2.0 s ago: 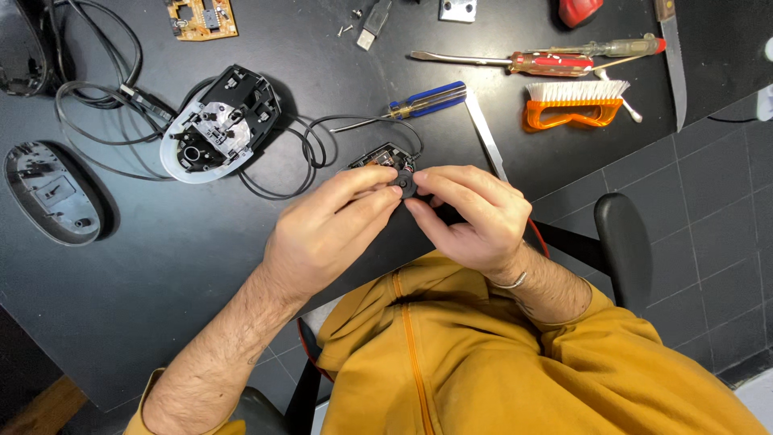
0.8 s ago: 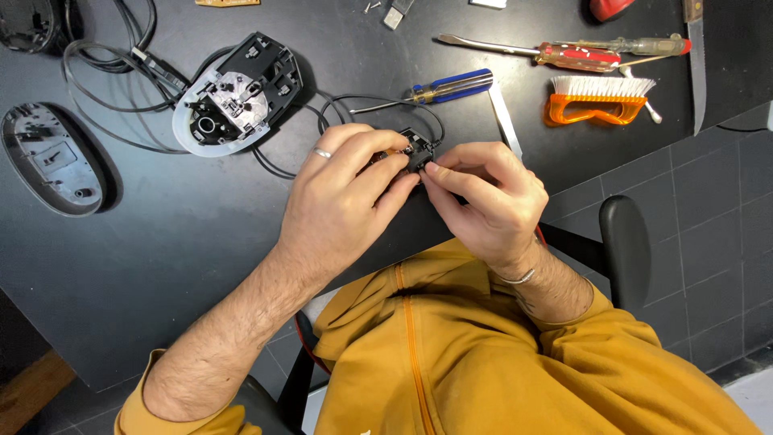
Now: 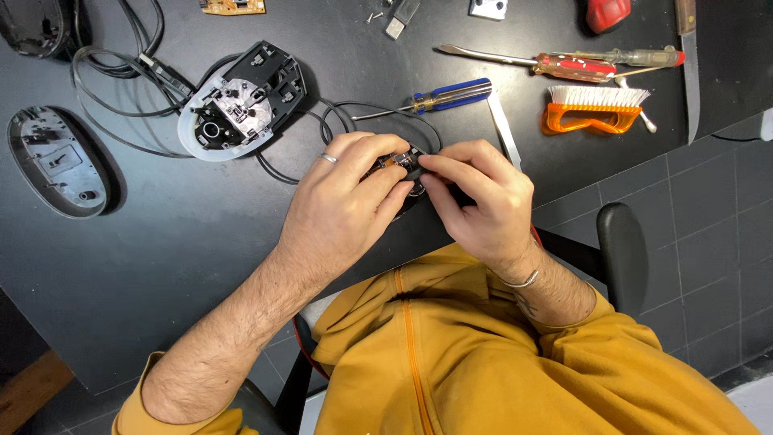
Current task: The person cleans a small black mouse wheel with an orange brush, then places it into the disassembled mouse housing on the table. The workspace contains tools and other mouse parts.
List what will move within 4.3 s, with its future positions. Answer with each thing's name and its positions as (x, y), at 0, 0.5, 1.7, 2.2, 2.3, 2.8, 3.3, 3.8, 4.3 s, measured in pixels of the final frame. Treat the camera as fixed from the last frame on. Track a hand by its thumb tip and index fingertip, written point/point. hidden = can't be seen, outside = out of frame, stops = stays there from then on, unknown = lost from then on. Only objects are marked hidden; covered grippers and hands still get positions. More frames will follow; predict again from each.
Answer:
small black mouse scroll wheel: (414, 170) (410, 173) (413, 189) (422, 189) (423, 188) (466, 186) (466, 204) (450, 204) (444, 197)
mouse base with orange circuit board: (389, 169) (385, 171) (387, 192) (392, 192) (392, 193) (396, 185) stops
left hand: (407, 171)/(400, 175) (405, 174)/(397, 178) (395, 215)/(391, 163) (399, 214)/(400, 153) (399, 214)/(400, 156) (412, 227)/(388, 161) (366, 196)/(370, 186) (377, 200)/(367, 197) (372, 194)/(368, 196)
right hand: (428, 167)/(423, 159) (427, 168)/(421, 165) (436, 175)/(426, 174) (442, 175)/(434, 173) (442, 175)/(436, 172) (476, 182)/(478, 180) (476, 205)/(470, 211) (465, 195)/(461, 205) (452, 196)/(448, 208)

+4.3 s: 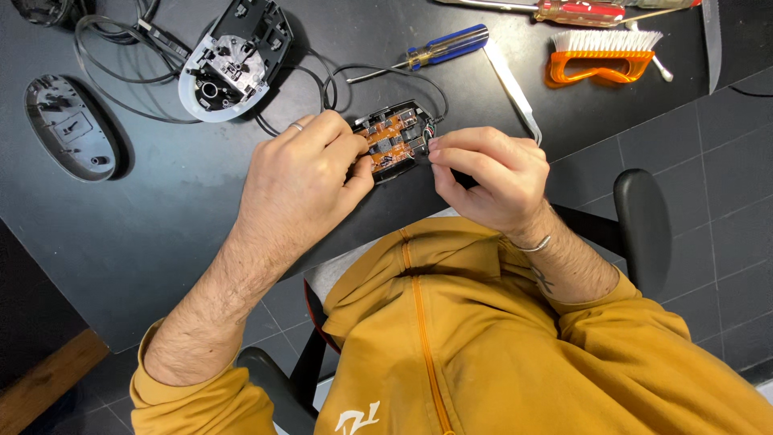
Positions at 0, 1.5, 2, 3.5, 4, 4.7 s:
small black mouse scroll wheel: (430, 147) (420, 133) (420, 134) (421, 132) (414, 140) (409, 142)
left hand: (359, 149)/(354, 151) (363, 149)/(358, 161) (364, 148)/(359, 163) (360, 148)/(361, 154) (356, 155)/(350, 162) (361, 158)/(347, 167)
right hand: (439, 146)/(434, 157) (437, 125)/(424, 114) (437, 124)/(430, 122) (426, 151)/(436, 114) (405, 176)/(434, 135) (406, 169)/(421, 139)

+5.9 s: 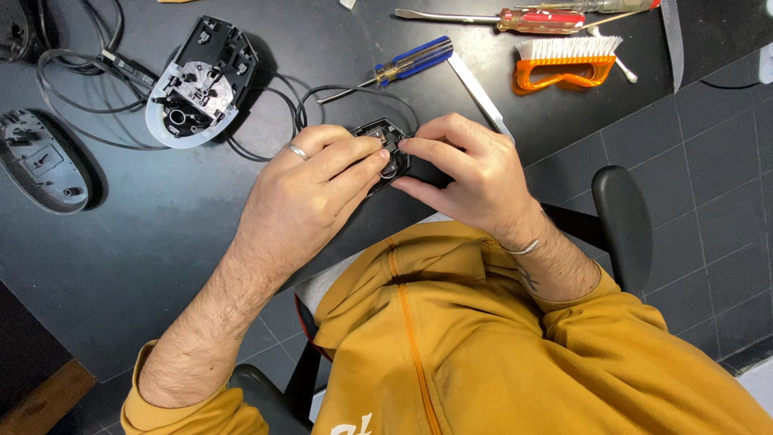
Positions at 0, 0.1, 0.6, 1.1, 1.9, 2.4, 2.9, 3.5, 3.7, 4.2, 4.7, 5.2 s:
mouse base with orange circuit board: (368, 158) (369, 158) (356, 162) (355, 162) (352, 162) (354, 163) (358, 157) (356, 160) (353, 161) (354, 160) stops
left hand: (378, 163)/(384, 151) (375, 157)/(383, 151) (347, 159)/(339, 144) (350, 171)/(346, 155) (354, 165)/(344, 164) (355, 162)/(345, 166) (372, 145)/(367, 149) (360, 174)/(350, 144) (324, 177)/(320, 163) (330, 183)/(321, 169) (335, 175)/(318, 182) (339, 181)/(323, 167)
right hand: (390, 172)/(404, 144) (390, 171)/(403, 145) (385, 181)/(393, 144) (384, 177)/(393, 141) (384, 175)/(387, 147) (385, 176)/(395, 143) (386, 170)/(393, 139) (391, 178)/(393, 133) (393, 155)/(385, 134) (386, 144)/(383, 139) (390, 144)/(385, 135) (393, 175)/(394, 161)

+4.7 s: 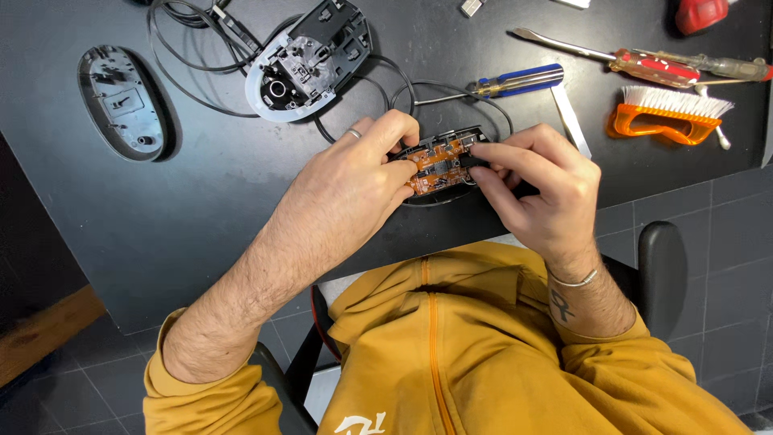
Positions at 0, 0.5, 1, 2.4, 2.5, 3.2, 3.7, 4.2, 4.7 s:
left hand: (416, 179)/(397, 182) (418, 186)/(406, 168) (413, 186)/(406, 173) (440, 183)/(445, 160) (442, 187)/(453, 153) stops
right hand: (476, 159)/(477, 150) (476, 192)/(479, 178) (459, 193)/(476, 177) (451, 194)/(461, 169) (453, 195)/(462, 169) (456, 188)/(472, 156) (455, 191)/(477, 149) (458, 201)/(503, 151) (452, 195)/(480, 160)

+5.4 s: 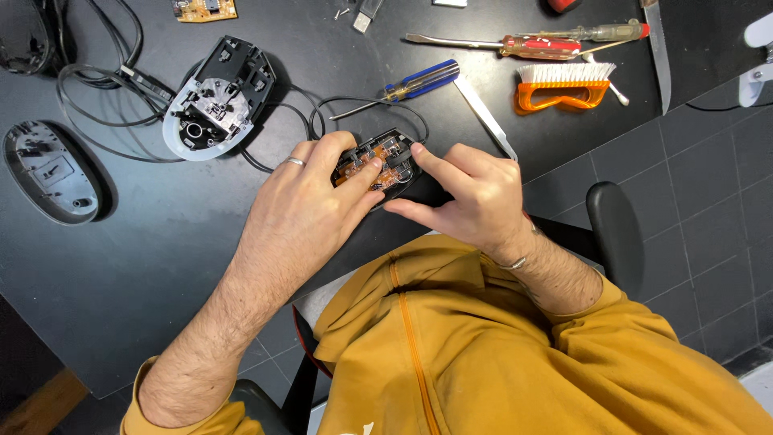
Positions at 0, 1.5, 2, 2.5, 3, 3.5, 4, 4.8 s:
black mouse top cover with grey underside: (219, 100) (219, 100) (219, 100) (219, 100) (219, 100) (219, 100) (219, 100) (209, 81)
left hand: (377, 192)/(377, 160) (380, 194)/(381, 161) (381, 192)/(378, 162) (390, 206)/(375, 162) (391, 207)/(376, 161) (391, 195)/(372, 160) (275, 115)/(249, 151) (237, 124)/(161, 25)
right hand: (387, 204)/(417, 146) (397, 186)/(409, 153) (397, 188)/(418, 152) (398, 188)/(391, 159) (402, 183)/(395, 160) (400, 195)/(424, 144) (424, 194)/(447, 177) (422, 182)/(439, 166)

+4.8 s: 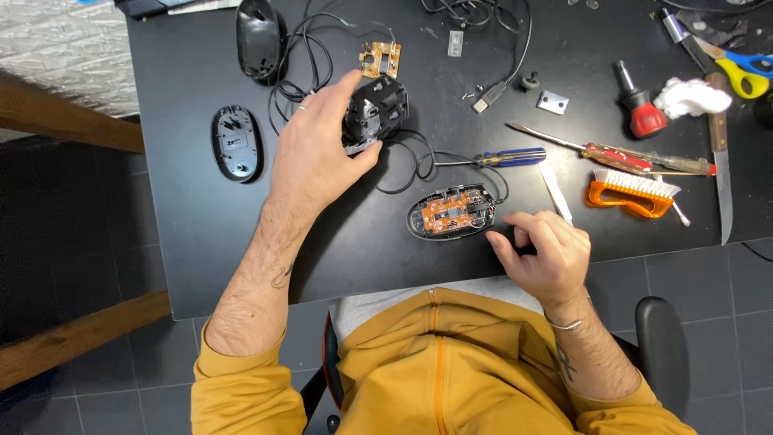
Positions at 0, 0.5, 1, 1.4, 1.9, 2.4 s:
black mouse top cover with grey underside: (370, 114) (349, 96) (337, 90) (346, 104) (371, 128) (304, 242)
crumpled white tissue: (691, 98) (691, 98) (691, 98) (691, 98) (671, 99) (652, 152)
left hand: (372, 146)/(358, 74) (316, 98)/(380, 98) (393, 138)/(370, 105) (282, 86)/(365, 100) (374, 124)/(381, 133) (324, 259)/(295, 210)
right hand: (491, 230)/(508, 224) (490, 226)/(505, 221) (493, 224)/(505, 225) (563, 251)/(570, 250) (715, 124)/(708, 93) (689, 183)/(723, 121)

